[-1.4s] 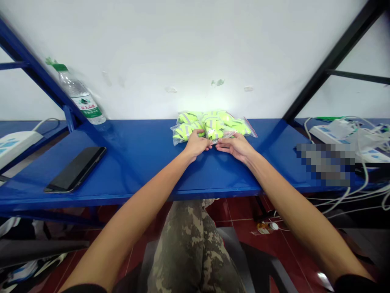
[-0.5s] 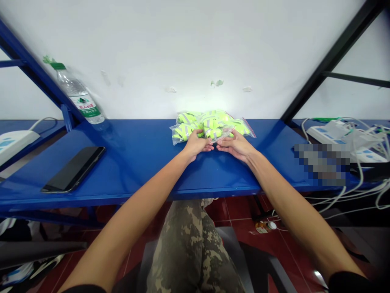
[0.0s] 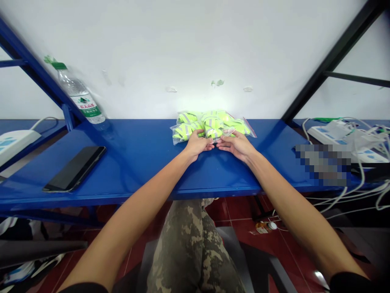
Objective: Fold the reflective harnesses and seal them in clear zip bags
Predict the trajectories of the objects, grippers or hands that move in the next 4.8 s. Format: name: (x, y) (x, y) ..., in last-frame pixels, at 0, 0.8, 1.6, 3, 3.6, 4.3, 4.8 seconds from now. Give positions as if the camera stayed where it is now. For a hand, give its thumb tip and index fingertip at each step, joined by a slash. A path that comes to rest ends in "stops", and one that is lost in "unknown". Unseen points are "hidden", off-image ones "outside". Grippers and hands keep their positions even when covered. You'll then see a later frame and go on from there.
clear zip bag: (216, 126) (217, 125) (216, 125) (216, 125) (216, 126) (221, 129) (201, 120)
neon yellow reflective harness: (216, 124) (217, 123) (216, 124) (216, 124) (216, 124) (220, 128) (203, 120)
left hand: (213, 140)/(204, 131) (214, 139)/(205, 131) (216, 141)/(205, 132) (216, 143)/(202, 131) (220, 144)/(202, 129) (225, 151)/(207, 125) (205, 119)/(206, 103)
right hand: (220, 138)/(223, 135) (226, 133)/(227, 132) (217, 141)/(220, 135) (218, 142)/(225, 132) (228, 137)/(231, 133) (231, 124)/(230, 130) (213, 113)/(212, 110)

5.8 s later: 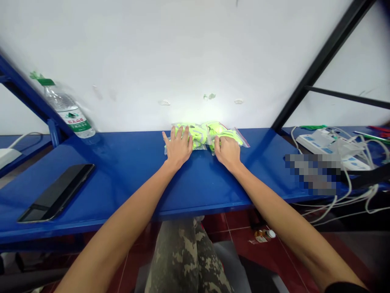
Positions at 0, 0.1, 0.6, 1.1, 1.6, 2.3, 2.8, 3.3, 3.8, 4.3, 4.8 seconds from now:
clear zip bag: (231, 138) (226, 141) (226, 144) (228, 138) (225, 140) (215, 144) (217, 144) (217, 143) (218, 147) (219, 151) (170, 159)
neon yellow reflective harness: (230, 137) (225, 139) (227, 144) (231, 136) (227, 140) (214, 143) (217, 143) (217, 142) (218, 146) (221, 151) (225, 147)
left hand: (191, 138)/(190, 127) (195, 140)/(197, 131) (219, 151)/(217, 153) (236, 125)/(228, 134) (234, 135)/(232, 140) (231, 152)/(229, 152) (233, 154)/(229, 156) (235, 149)/(227, 156) (229, 142)/(225, 149) (248, 157)/(244, 160) (150, 150)/(154, 156)
right hand: (215, 139)/(215, 145) (214, 140)/(214, 148) (239, 146)/(240, 142) (229, 134)/(228, 128) (235, 140)/(234, 136) (230, 149)/(232, 145) (231, 150)/(234, 146) (233, 149)/(234, 145) (236, 148)/(240, 144) (235, 157)/(235, 157) (244, 135)/(242, 138)

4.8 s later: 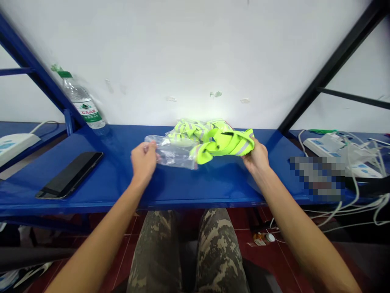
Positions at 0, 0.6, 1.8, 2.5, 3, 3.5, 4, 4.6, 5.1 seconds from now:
clear zip bag: (172, 152) (158, 163) stops
neon yellow reflective harness: (227, 143) (221, 141) (219, 145) (216, 146) (226, 148) (243, 143) (249, 143) stops
left hand: (154, 141)/(157, 148) (216, 143)/(217, 136) (220, 156)/(218, 141) (219, 145)/(218, 134) (215, 144)/(217, 136) (196, 132)/(194, 122) (188, 138)/(186, 126) (209, 137)/(200, 141) (205, 141)/(202, 147)
right hand: (247, 133)/(245, 136) (240, 115)/(236, 120) (224, 153)/(220, 150) (226, 154)/(225, 151) (240, 153)/(238, 147) (229, 147)/(227, 143) (209, 130)/(212, 126) (203, 138)/(208, 133) (206, 134)/(209, 138)

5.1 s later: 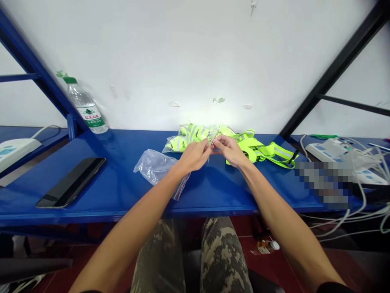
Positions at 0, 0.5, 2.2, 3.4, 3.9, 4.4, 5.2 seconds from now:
clear zip bag: (202, 136) (201, 138) (156, 170) (152, 167) stops
neon yellow reflective harness: (200, 134) (201, 136) hidden (214, 145) (220, 147) (223, 147) (234, 149)
neon yellow reflective harness: (179, 145) (179, 145) (179, 145) (179, 145) (179, 145) (179, 145) (185, 139)
left hand: (211, 148)/(208, 154) (210, 143)/(207, 149) (175, 162)/(168, 159) (212, 126)/(214, 130) (217, 141)/(217, 134) (209, 132)/(204, 127) (193, 143)/(189, 137)
right hand: (213, 141)/(214, 144) (208, 147)/(211, 149) unknown

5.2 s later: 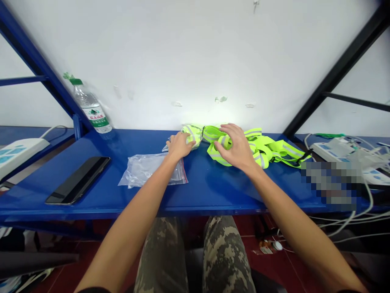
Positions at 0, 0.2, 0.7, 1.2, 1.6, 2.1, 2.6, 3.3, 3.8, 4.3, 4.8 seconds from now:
clear zip bag: (185, 140) (188, 136) (193, 138) (192, 136) (193, 136) (193, 137) (192, 138) (192, 138) (192, 138) stops
left hand: (195, 142)/(191, 136) (192, 136)/(191, 133) (209, 143)/(202, 142) (202, 136)/(200, 141) (202, 137)/(200, 143) (206, 142)/(204, 146) (205, 141)/(205, 144) (209, 145)/(205, 148) (204, 141)/(204, 145) (201, 136)/(201, 141) (188, 129)/(189, 135)
right hand: (216, 144)/(217, 134) (198, 134)/(204, 136) (202, 137)/(207, 132) (201, 138)/(206, 132) (201, 138)/(213, 134) (206, 141)/(213, 136) (205, 142)/(212, 137) (206, 139)/(212, 135) (205, 141)/(211, 136) (199, 137)/(204, 142) (205, 137)/(211, 140)

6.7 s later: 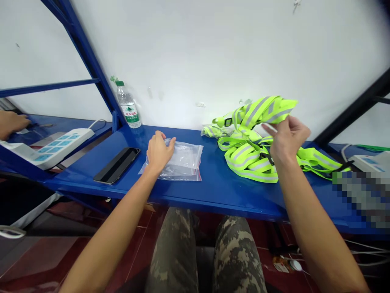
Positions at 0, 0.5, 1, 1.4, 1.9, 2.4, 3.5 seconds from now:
neon yellow reflective harness: (259, 114) (231, 145) (223, 146) (223, 146) (224, 150) (225, 151) (223, 147)
left hand: (172, 139)/(165, 137) (196, 161)/(193, 152) (222, 146)/(218, 139) (218, 129)/(214, 125) (216, 127)/(215, 129) (227, 138)/(219, 128) (215, 125)/(204, 112)
right hand: (278, 116)/(274, 119) (247, 146)/(242, 144) (231, 143)/(227, 144) (228, 144)/(224, 134) (224, 151)/(222, 145) (226, 152)/(225, 148) (230, 149)/(230, 143)

